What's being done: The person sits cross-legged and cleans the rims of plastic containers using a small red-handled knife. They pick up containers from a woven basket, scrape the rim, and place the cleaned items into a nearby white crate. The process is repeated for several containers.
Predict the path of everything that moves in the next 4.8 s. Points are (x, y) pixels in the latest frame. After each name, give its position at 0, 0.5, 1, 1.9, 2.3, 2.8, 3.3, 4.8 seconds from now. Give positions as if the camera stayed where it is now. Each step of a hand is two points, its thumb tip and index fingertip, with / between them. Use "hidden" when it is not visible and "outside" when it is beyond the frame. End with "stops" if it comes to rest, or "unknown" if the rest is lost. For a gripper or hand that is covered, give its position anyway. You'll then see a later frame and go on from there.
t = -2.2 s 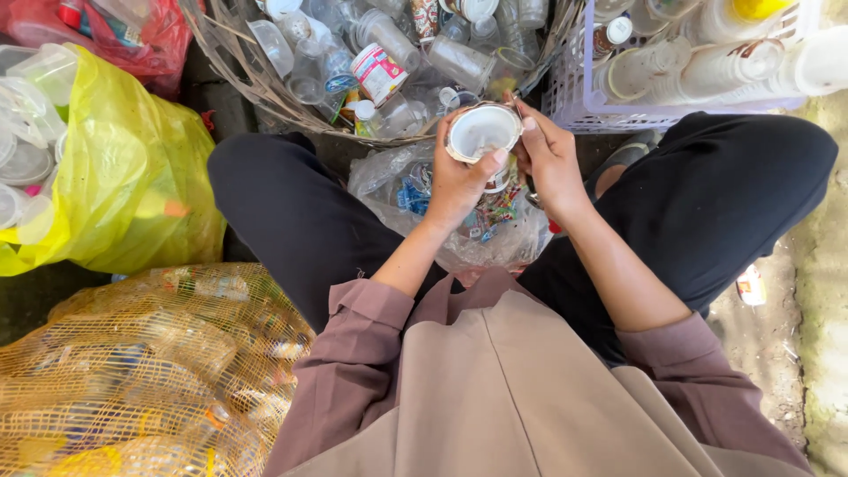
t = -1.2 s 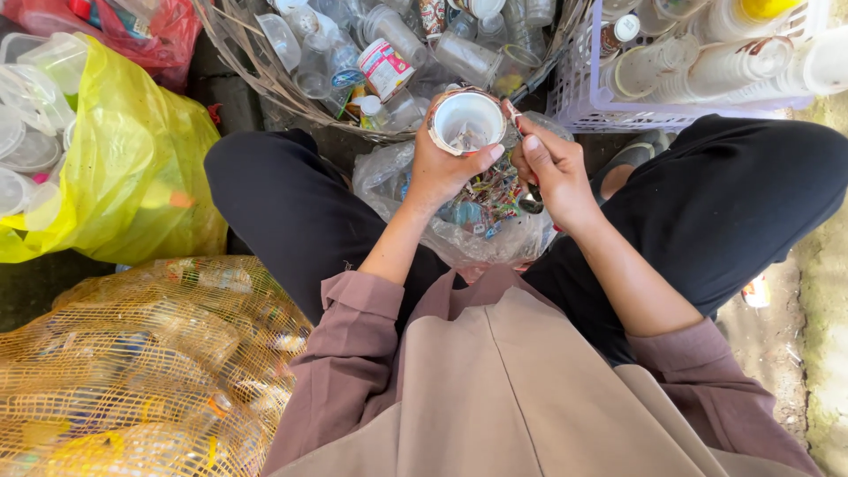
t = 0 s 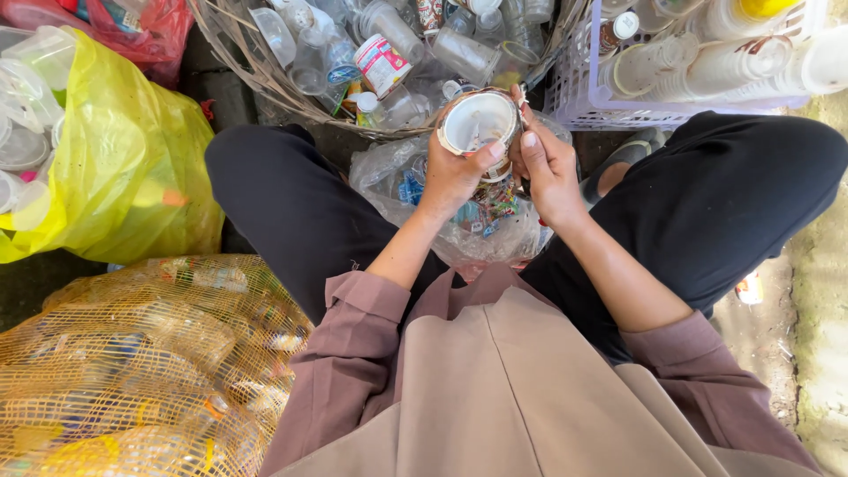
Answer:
red-handled knife: (522, 175) (544, 204) (539, 195) (530, 177) (513, 148) (523, 170) (533, 189) hidden
left hand: (505, 147)/(479, 99) (511, 156)/(491, 104) (503, 136)/(474, 100) (508, 151)/(471, 106) (519, 158)/(472, 99) (496, 164)/(461, 107) (482, 138)/(462, 86) (510, 155)/(461, 105)
right hand: (529, 136)/(514, 105) (538, 125)/(516, 95) (524, 143)/(515, 96) (533, 133)/(511, 99) (519, 151)/(506, 105) (520, 152)/(499, 114) (522, 142)/(509, 105) (521, 143)/(503, 101)

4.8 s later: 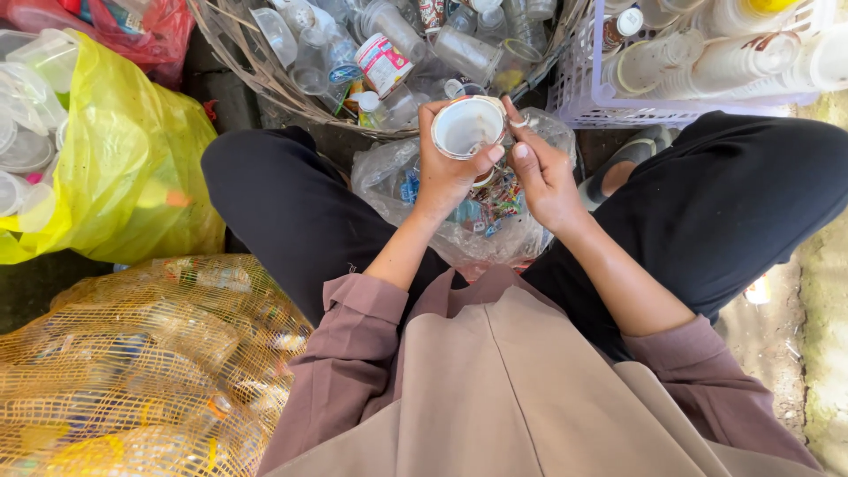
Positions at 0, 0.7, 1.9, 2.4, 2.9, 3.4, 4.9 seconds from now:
white cup with brown print: (470, 133) (477, 139) (468, 125) (463, 125) (465, 133) (472, 137) (458, 156)
red-handled knife: hidden hidden hidden hidden hidden (519, 177) (556, 178)
left hand: (509, 154)/(460, 104) (500, 155)/(469, 112) (501, 143)/(468, 96) (493, 144)/(455, 93) (494, 152)/(457, 108) (500, 165)/(469, 113) (470, 170)/(465, 128)
right hand: (520, 142)/(502, 100) (528, 128)/(502, 103) (516, 138)/(501, 100) (507, 140)/(491, 106) (515, 145)/(499, 108) (519, 132)/(491, 138) (500, 187)/(507, 165)

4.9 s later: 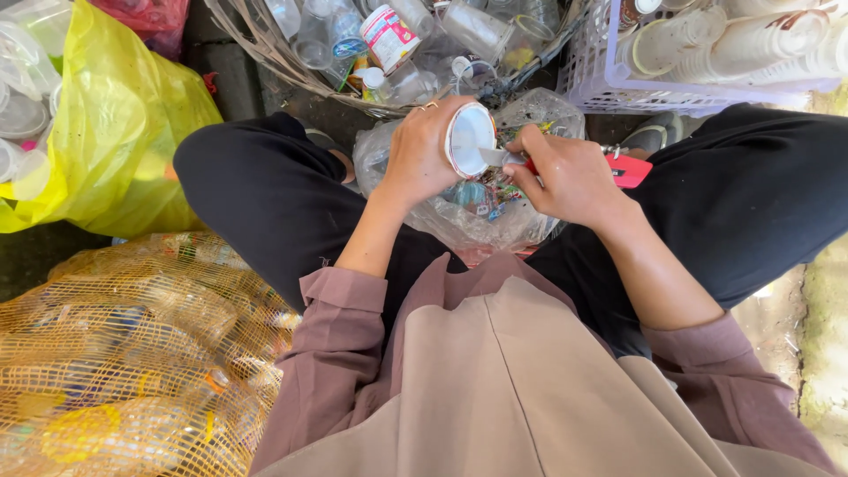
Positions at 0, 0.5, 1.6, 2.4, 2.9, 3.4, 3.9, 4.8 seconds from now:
white cup with brown print: (466, 139) (472, 134) (506, 144) (633, 6) (635, 24) (642, 8) stops
red-handled knife: (570, 166) (512, 172) (649, 160) (764, 0) (738, 25) (748, 89) (691, 19) (556, 157)
clear cup with yellow rim: (527, 42) (527, 42) (527, 42) (527, 42) (527, 42) (527, 42) (529, 54) (506, 151)
left hand: (479, 154)/(477, 109) (482, 155)/(464, 105) (461, 133)/(468, 157) (347, 68)/(353, 59) (334, 64)/(343, 55) outside (510, 57)/(515, 51) (454, 198)/(436, 175)
right hand: (510, 173)/(518, 150) (512, 171)/(513, 156) (550, 164)/(531, 118) (657, 24)/outside (636, 45)/(660, 20) (727, 8)/outside (652, 21)/outside (538, 176)/(545, 127)

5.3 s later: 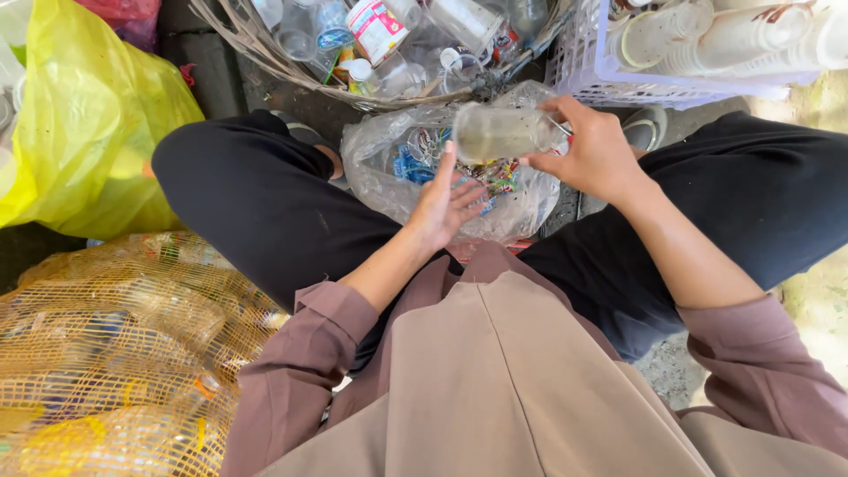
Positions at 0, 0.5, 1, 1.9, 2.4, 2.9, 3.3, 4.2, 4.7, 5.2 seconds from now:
red-handled knife: (575, 151) (589, 155) (606, 161) (623, 164) (536, 142) (598, 167) (598, 160) (594, 162) stops
clear cup with yellow rim: (504, 134) (486, 126) (472, 142) (475, 164) (490, 132) (474, 140) (475, 141) (472, 170) (472, 188) (472, 193)
left hand: (447, 147)/(462, 172) (512, 156)/(482, 81) (484, 181)/(490, 110) (464, 201)/(490, 148) (514, 185)/(500, 102) (493, 190)/(490, 115) (494, 190)/(491, 124) (475, 209)/(494, 172) (463, 212)/(500, 188) (454, 207)/(499, 200)
right hand: (529, 161)/(543, 110) (564, 140)/(545, 102) (533, 168)/(524, 125) (532, 166)/(508, 141) (540, 144)/(520, 126) (529, 172)/(516, 130) (527, 166)/(517, 131) (520, 174)/(510, 143) (514, 184)/(505, 149) (509, 181)/(505, 165)

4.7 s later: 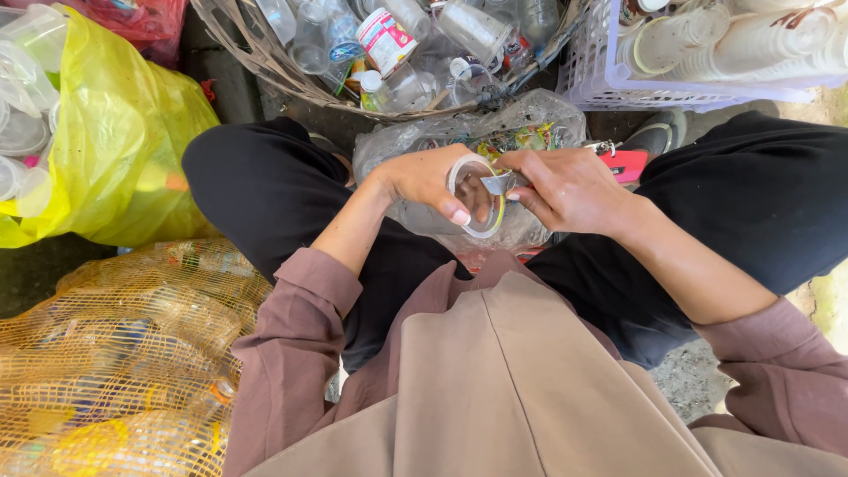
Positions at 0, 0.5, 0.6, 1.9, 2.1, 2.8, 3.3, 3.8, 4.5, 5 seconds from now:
red-handled knife: (590, 170) (586, 164) (587, 159) (616, 177) (612, 185) (531, 163) (522, 153) (528, 154) (547, 168) (531, 164)
clear cup with yellow rim: (473, 195) (472, 201) (473, 201) (468, 141) (465, 133) (472, 130) (478, 132) (481, 137) (492, 139) (484, 140)
left hand: (463, 220)/(501, 195) (452, 215)/(499, 206) (455, 215)/(499, 208) (492, 187)/(473, 105) (482, 179)/(459, 108) (500, 170)/(469, 90) (510, 170)/(478, 99) (510, 175)/(486, 102) (489, 153)/(483, 101) (523, 187)/(488, 100)
right hand: (512, 191)/(502, 157) (506, 189)/(502, 173) (514, 175)/(508, 167) (528, 163)/(513, 145) (532, 158)/(514, 137) (540, 163)/(520, 113) (530, 160)/(516, 106) (537, 148)/(517, 104) (549, 137)/(525, 93) (540, 156)/(517, 122)

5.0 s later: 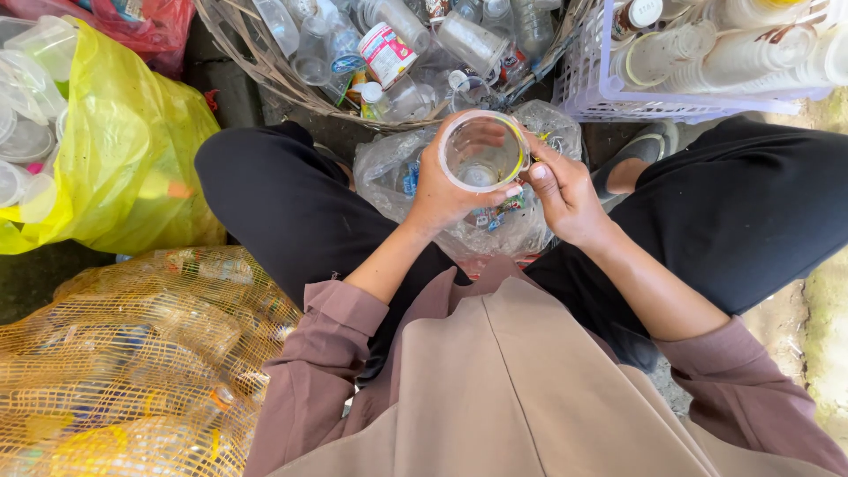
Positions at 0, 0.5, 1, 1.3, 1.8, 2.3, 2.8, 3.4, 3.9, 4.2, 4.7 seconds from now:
red-handled knife: (527, 175) (537, 189) (525, 162) (525, 160) (536, 164) (531, 172) (528, 176) (539, 194) (521, 162) stops
clear cup with yellow rim: (482, 152) (485, 151) (477, 138) (478, 141) (487, 157) (484, 156) (484, 155) (488, 164) (476, 134) stops
left hand: (520, 197)/(487, 114) (510, 199)/(490, 119) (518, 177)/(475, 106) (518, 178)/(476, 104) (516, 203)/(489, 117) (509, 202)/(485, 116) (503, 205)/(489, 121) (497, 217)/(485, 129) (513, 173)/(465, 102) (518, 169)/(466, 100) (515, 177)/(472, 100)
right hand: (535, 168)/(514, 135) (541, 152)/(513, 121) (528, 169)/(518, 118) (536, 160)/(519, 114) (546, 164)/(523, 120) (540, 172)/(518, 135) (537, 163)/(513, 128) (541, 161)/(514, 132) (531, 165)/(515, 117) (530, 169)/(518, 117) (533, 160)/(519, 112)

